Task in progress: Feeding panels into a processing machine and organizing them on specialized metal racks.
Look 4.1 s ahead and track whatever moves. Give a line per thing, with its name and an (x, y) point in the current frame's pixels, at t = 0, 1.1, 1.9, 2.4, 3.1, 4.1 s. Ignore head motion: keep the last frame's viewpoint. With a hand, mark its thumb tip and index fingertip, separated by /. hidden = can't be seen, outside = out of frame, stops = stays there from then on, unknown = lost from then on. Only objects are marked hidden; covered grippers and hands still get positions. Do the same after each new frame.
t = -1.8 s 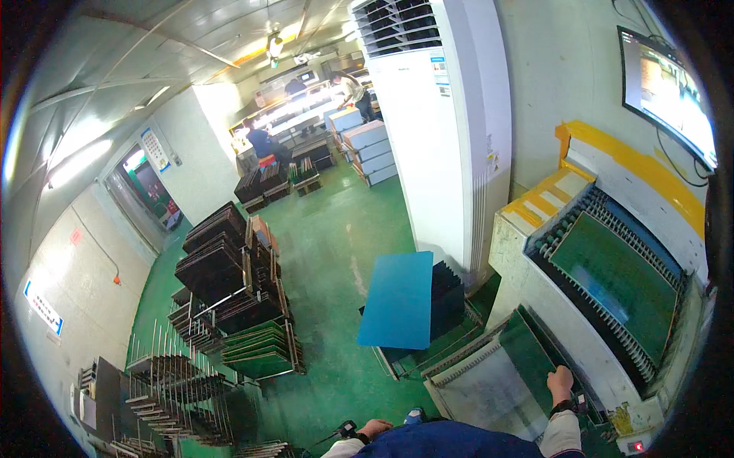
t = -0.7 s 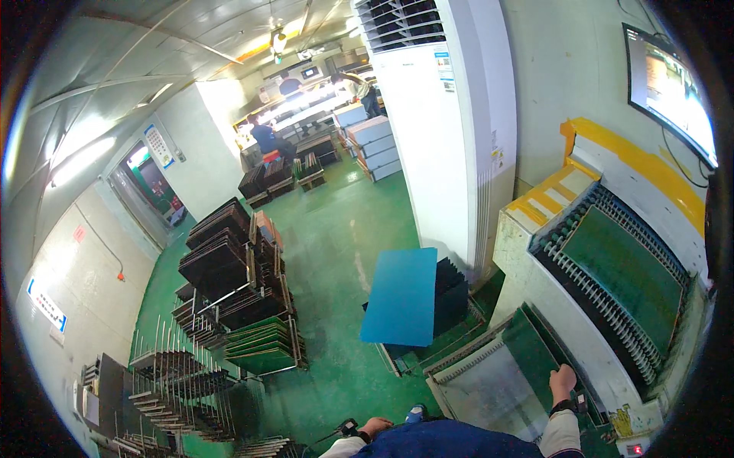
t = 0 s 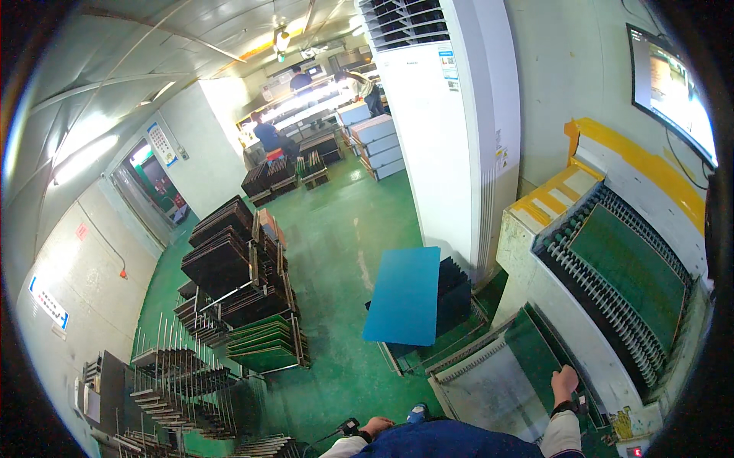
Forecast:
green circuit panel: (540, 360) (540, 360) (541, 363) (564, 350) (606, 307) (623, 283)
right hand: (556, 374)/(563, 373) (557, 375)/(564, 373) (555, 377)/(562, 376) (608, 358)/(615, 352) (601, 361)/(603, 357) (610, 311)/(609, 313)

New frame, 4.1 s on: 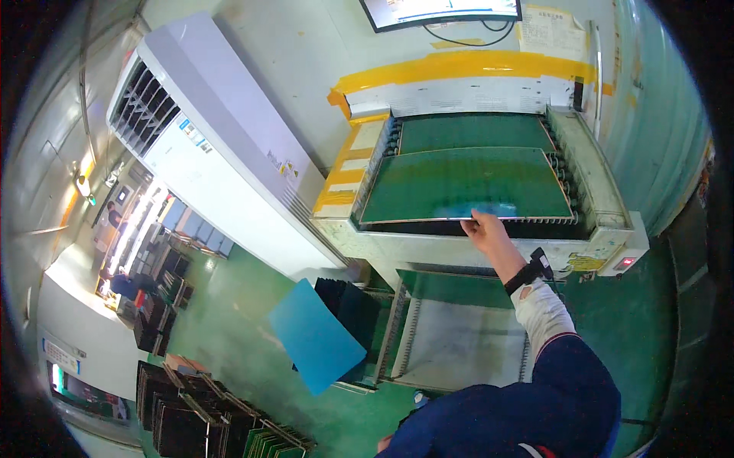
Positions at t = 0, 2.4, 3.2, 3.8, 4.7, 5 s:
green circuit panel: (466, 183) (452, 195) stops
green circuit panel: (459, 290) (459, 290) (459, 291) (455, 299) stops
right hand: (475, 212)/(475, 214) (476, 266)/(478, 269) (476, 295)/(476, 277) (474, 304)/(472, 286) (480, 286)/(483, 282) (481, 286)/(483, 282)

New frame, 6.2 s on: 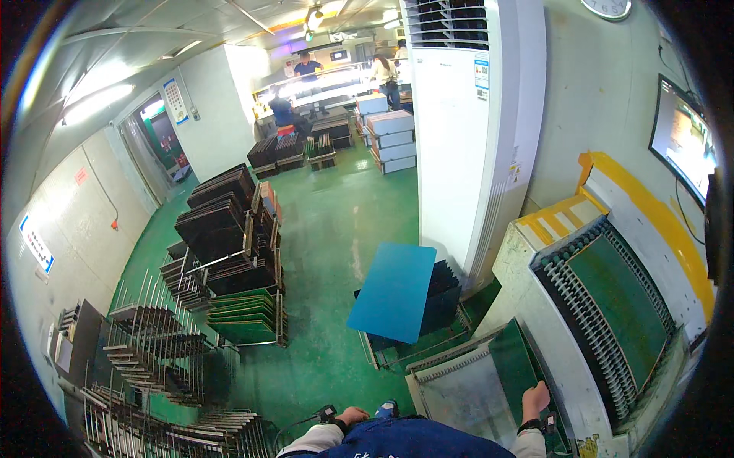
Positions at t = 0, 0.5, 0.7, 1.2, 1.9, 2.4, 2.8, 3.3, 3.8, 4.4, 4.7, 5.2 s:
green circuit panel: (518, 378) (518, 378) (519, 378) (520, 377) (521, 378) (526, 373) (600, 327) (600, 323) (599, 331) (606, 331) stops
left hand: (367, 418)/(368, 416) (369, 418)/(368, 416) (369, 418)/(368, 416) (369, 418)/(367, 417) (370, 419)/(370, 416) (373, 414)/(372, 413) (376, 413)/(376, 411) (373, 415)/(374, 413) (370, 412)/(370, 411) (369, 409)/(369, 407) (380, 405)/(380, 403) (383, 402)/(382, 401)
right hand: (534, 389)/(538, 388) (534, 390)/(539, 388) (534, 390)/(540, 388) (535, 390)/(539, 388) (538, 389)/(542, 388) (558, 380)/(564, 381) (616, 377)/(622, 372) (595, 376)/(593, 372) (581, 375)/(579, 375) (578, 370)/(574, 371) stops

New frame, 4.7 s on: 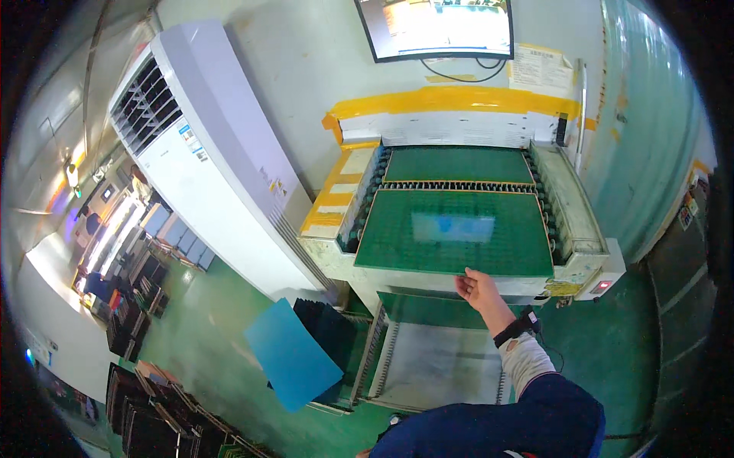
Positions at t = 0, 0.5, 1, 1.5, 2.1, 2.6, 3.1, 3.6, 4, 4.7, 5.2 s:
green circuit panel: (455, 230) (457, 228) (459, 227) (441, 210) stops
left hand: (380, 434)/(380, 433) (379, 431)/(379, 430) (373, 446)/(373, 446) (374, 452)/(376, 451) (382, 453)/(381, 451) (384, 451)/(384, 450) (384, 449)/(384, 448) (385, 449)/(385, 448) (386, 449)/(385, 447) (390, 446)/(388, 444) (395, 446)/(393, 442)
right hand: (469, 270)/(465, 273) (468, 267)/(462, 274) (470, 264)/(461, 272) (464, 269)/(457, 279) (457, 310)/(462, 306) (461, 308)/(464, 303) (461, 307)/(464, 301) (460, 307)/(463, 302) (461, 307)/(464, 302) (461, 308)/(464, 302) (469, 288)/(473, 276)

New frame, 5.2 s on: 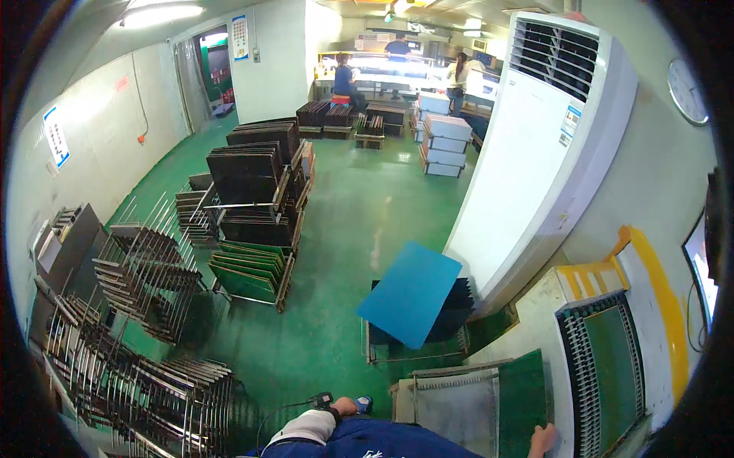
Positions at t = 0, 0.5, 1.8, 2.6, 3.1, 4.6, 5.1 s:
green circuit panel: (523, 410) (565, 407) (591, 394) (585, 398) (574, 411) (587, 400) (587, 403)
left hand: (356, 414)/(359, 410) (360, 408)/(358, 406) (359, 397)/(356, 399) (356, 398)/(351, 400) (345, 390)/(346, 392) (350, 401)/(350, 401) (350, 404)/(351, 403)
right hand: (540, 433)/(549, 432) (577, 439)/(585, 442) (572, 432)/(569, 432) (559, 440)/(558, 437) (552, 434)/(550, 433) (572, 424)/(564, 424) (575, 425)/(568, 424)

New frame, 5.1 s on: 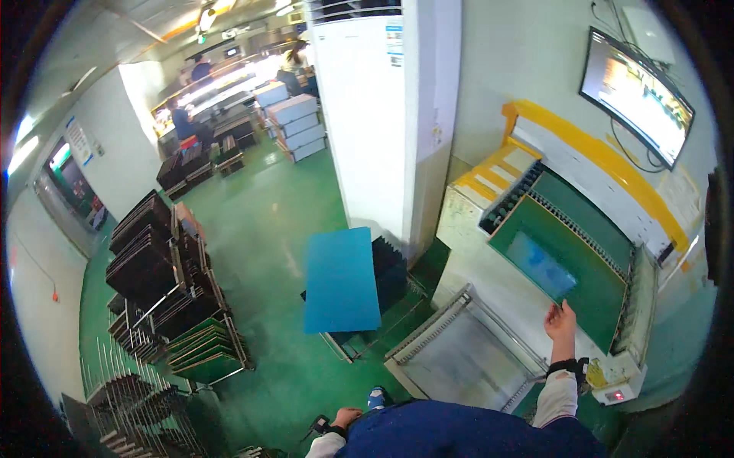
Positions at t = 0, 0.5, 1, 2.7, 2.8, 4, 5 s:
green circuit panel: (562, 267) (561, 263) (567, 248) stops
slotted metal rack: (467, 355) (467, 355) (467, 355) (456, 370) (455, 370) (440, 373) (440, 380)
left hand: (360, 413)/(360, 412) (361, 413)/(361, 411) (359, 408)/(360, 409) (374, 371)/(373, 373) (373, 373)/(371, 374) (369, 393)/(369, 387) (388, 381)/(383, 371)
right hand: (565, 299)/(558, 303) (569, 295)/(559, 301) (507, 402)/(501, 411) (506, 400)/(501, 409) (506, 398)/(501, 406) (530, 357)/(527, 359) (528, 360)/(531, 356)

